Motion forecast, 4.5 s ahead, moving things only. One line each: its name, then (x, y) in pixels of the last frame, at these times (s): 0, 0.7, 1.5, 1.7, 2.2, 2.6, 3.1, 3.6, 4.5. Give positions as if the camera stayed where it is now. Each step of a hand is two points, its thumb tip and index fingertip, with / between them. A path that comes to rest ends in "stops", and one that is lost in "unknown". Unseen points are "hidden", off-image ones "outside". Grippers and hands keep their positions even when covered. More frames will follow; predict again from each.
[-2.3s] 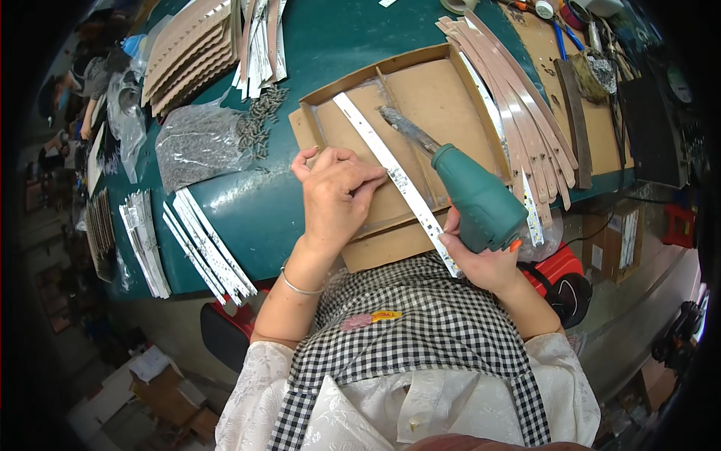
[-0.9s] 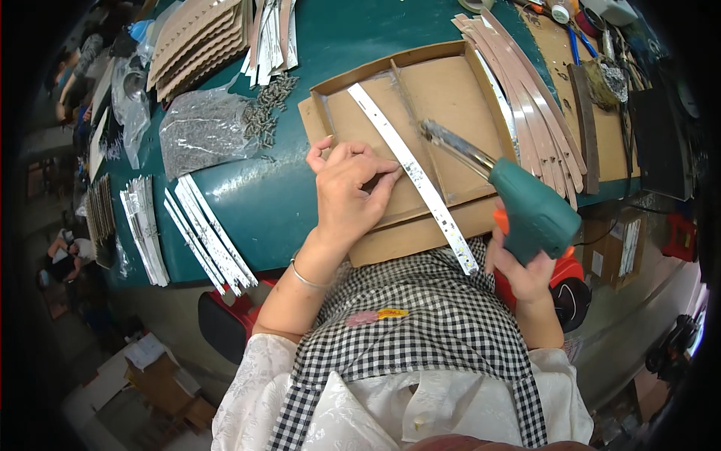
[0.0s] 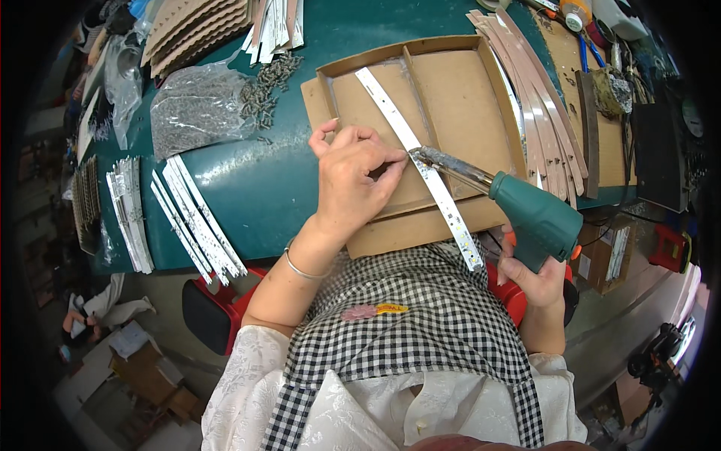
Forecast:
green soldering gun: (530, 211) (533, 212) (602, 223) (545, 166) (613, 183) (614, 197) (563, 195) (522, 195) (534, 194)
white LED circuit strip: (426, 168) (426, 168) (426, 168) (421, 163) (290, 191) (222, 201) (200, 224) (208, 217) (208, 217)
white LED circuit strip: hidden hidden hidden hidden (537, 121) (500, 122) (437, 168) (408, 178) (397, 175)
right hand: (500, 266)/(512, 217) (503, 265)/(513, 224) (544, 233)/(584, 213) (529, 198)/(563, 168) (569, 196)/(586, 180) (544, 223)/(580, 185) (503, 241)/(532, 193) (460, 238)/(490, 191) (472, 225)/(499, 186)

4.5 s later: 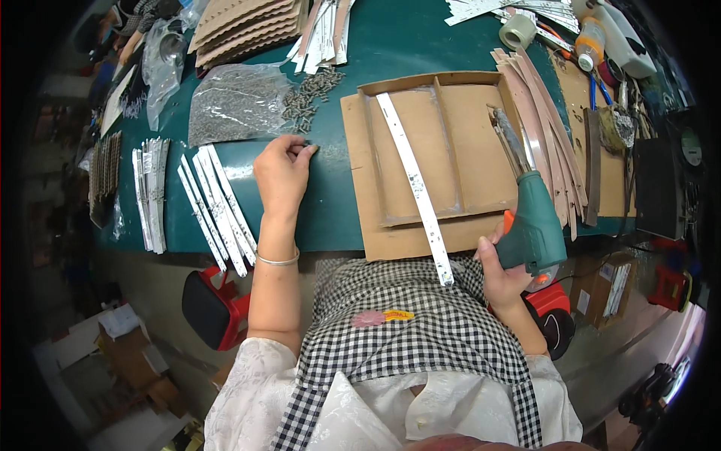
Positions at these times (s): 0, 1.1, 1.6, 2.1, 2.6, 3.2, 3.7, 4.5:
green soldering gun: (536, 216) (489, 196) (487, 188) (479, 195) (502, 209) (479, 217) (486, 215) (485, 215)
left hand: (310, 147)/(302, 142) (432, 235)/(442, 206) (430, 246)/(445, 226) (438, 245)/(441, 227) (406, 206)/(408, 201) (393, 178)/(399, 174) stops
right hand: (479, 242)/(506, 207) (440, 241)/(454, 214) (443, 236)/(452, 221) (440, 240)/(453, 219) (455, 237)/(461, 222) (439, 256)/(450, 234) (443, 252)/(458, 230) (444, 252)/(459, 230)

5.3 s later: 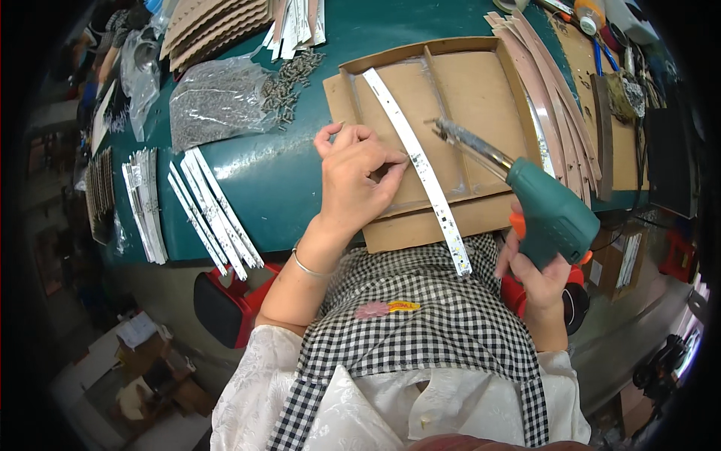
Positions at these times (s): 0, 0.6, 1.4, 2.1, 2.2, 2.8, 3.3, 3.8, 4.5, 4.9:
green soldering gun: (546, 205) (528, 202) (547, 200) (541, 206) (541, 204) (539, 205) (542, 205) (564, 202) (612, 243) (637, 255)
left hand: (400, 164)/(399, 159) (403, 159)/(406, 157) (405, 163)/(407, 157) (405, 161)/(407, 157) (405, 161)/(407, 157) (404, 160)/(407, 155) (405, 159)/(407, 155) (406, 160)/(409, 158) (398, 164)/(401, 151) (455, 244)/(481, 224)
right hand: (508, 258)/(523, 204) (476, 256)/(493, 204) (507, 253)/(522, 194) (516, 262)/(522, 213) (517, 260)/(524, 211) (513, 258)/(525, 210) (512, 257)/(522, 214) (532, 256)/(545, 198) (552, 292)/(576, 227) (576, 246)/(617, 231)

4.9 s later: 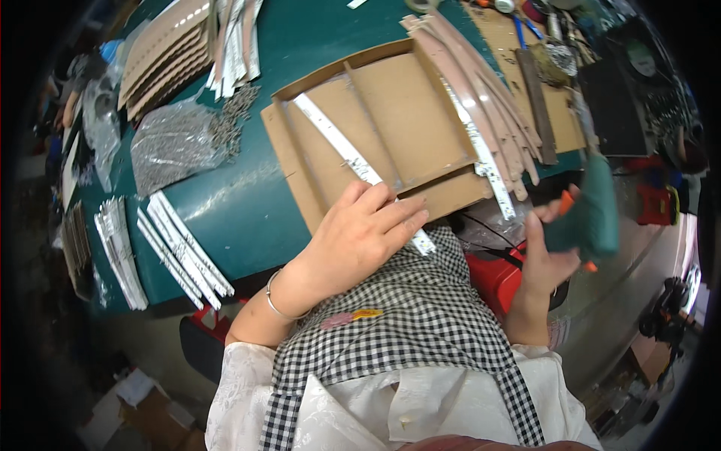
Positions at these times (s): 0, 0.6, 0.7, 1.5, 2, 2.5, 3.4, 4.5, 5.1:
green soldering gun: (594, 206) (531, 164) (534, 160) (558, 170) (472, 190) (504, 168) (459, 140) (475, 178) (446, 182)
white LED circuit strip: (363, 168) (224, 215) (190, 240) stops
white LED circuit strip: hidden (483, 142) (483, 142) (418, 149) (373, 164) (370, 168) stops
left hand: (401, 236)/(421, 213) (290, 281)/(296, 255) (246, 280)/(251, 262) (208, 274)/(212, 261) (235, 161)/(225, 163) (283, 176)/(276, 172) (389, 220)/(387, 217) (348, 165)/(350, 164) (344, 166)/(349, 163)
right hand: (527, 214)/(566, 189) (498, 191)/(528, 167) (501, 190)/(527, 165) (497, 220)/(524, 169) (437, 226)/(444, 197) (445, 211)/(458, 181) (399, 215)/(419, 143) (426, 207)/(435, 200) (416, 229)/(424, 196)

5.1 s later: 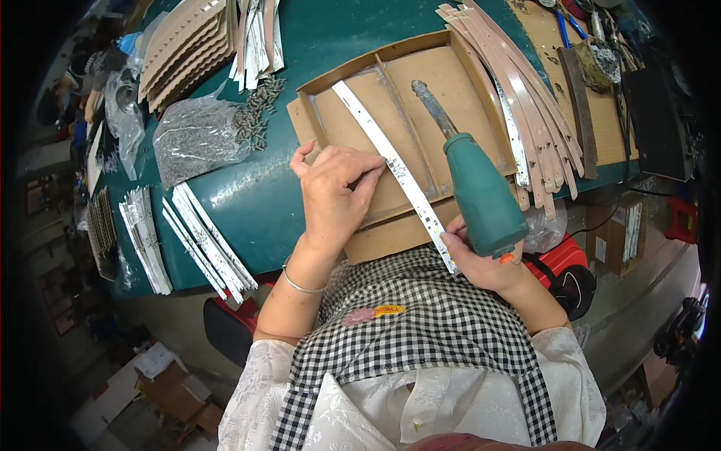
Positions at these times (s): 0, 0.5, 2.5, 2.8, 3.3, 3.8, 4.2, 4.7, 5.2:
green soldering gun: (481, 189) (479, 184) (520, 203) (565, 194) (619, 200) (574, 163) (557, 158) (616, 179) (521, 179)
white LED circuit strip: (401, 174) (403, 173) (405, 174) (405, 174) (405, 174) (356, 170) (220, 234) (212, 237) (225, 236)
white LED circuit strip: hidden hidden hidden hidden (511, 130) (511, 130) (511, 130) (495, 102) (409, 168)
left hand: (374, 167)/(379, 164) (377, 166)/(381, 163) (378, 168)/(381, 170) (381, 169)/(382, 169) (404, 219)/(415, 202) (404, 270)/(429, 248) (265, 279)/(273, 264) (239, 275)/(249, 264) (250, 213)/(253, 198)
right hand: (446, 237)/(458, 203) (446, 228)/(453, 209) (499, 262)/(504, 208) (529, 256)/(546, 186) (550, 226)/(586, 179) (539, 188)/(570, 165) (533, 182)/(568, 157) (546, 203)/(582, 168) (468, 224)/(490, 191)

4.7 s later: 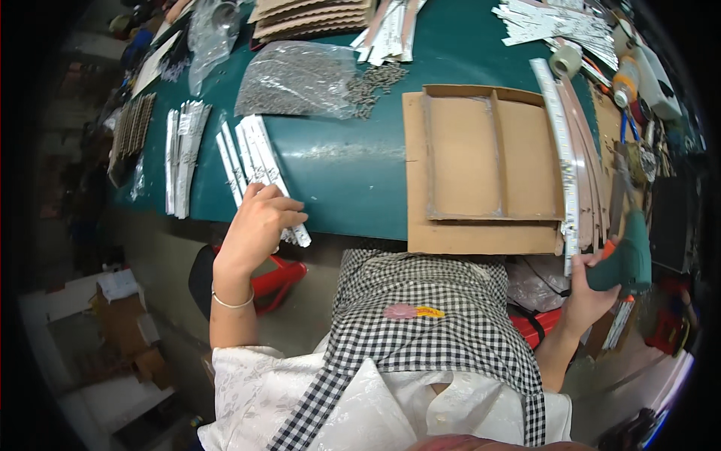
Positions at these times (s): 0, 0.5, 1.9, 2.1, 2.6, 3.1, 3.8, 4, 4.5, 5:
green soldering gun: (631, 250) (564, 229) (548, 224) (545, 212) (541, 210) (552, 223) (565, 235) (565, 234) stops
white LED circuit strip: (567, 163) (486, 188) stops
left hand: (286, 222)/(300, 216) (331, 166)/(342, 154) (490, 252)/(509, 235) (490, 252)/(521, 243) (488, 253)/(495, 244) (481, 234)/(485, 229) (460, 195)/(462, 187) (459, 191)/(461, 183) (459, 177)/(464, 170) (459, 176)/(468, 173)
right hand: (575, 255)/(608, 237) (512, 252)/(538, 231) (497, 261)/(514, 240) (495, 254)/(512, 231) (498, 245)/(511, 234) (497, 245)/(518, 229) (514, 253)/(527, 246) (515, 252)/(526, 245) (508, 257)/(534, 223) (507, 258)/(531, 225)

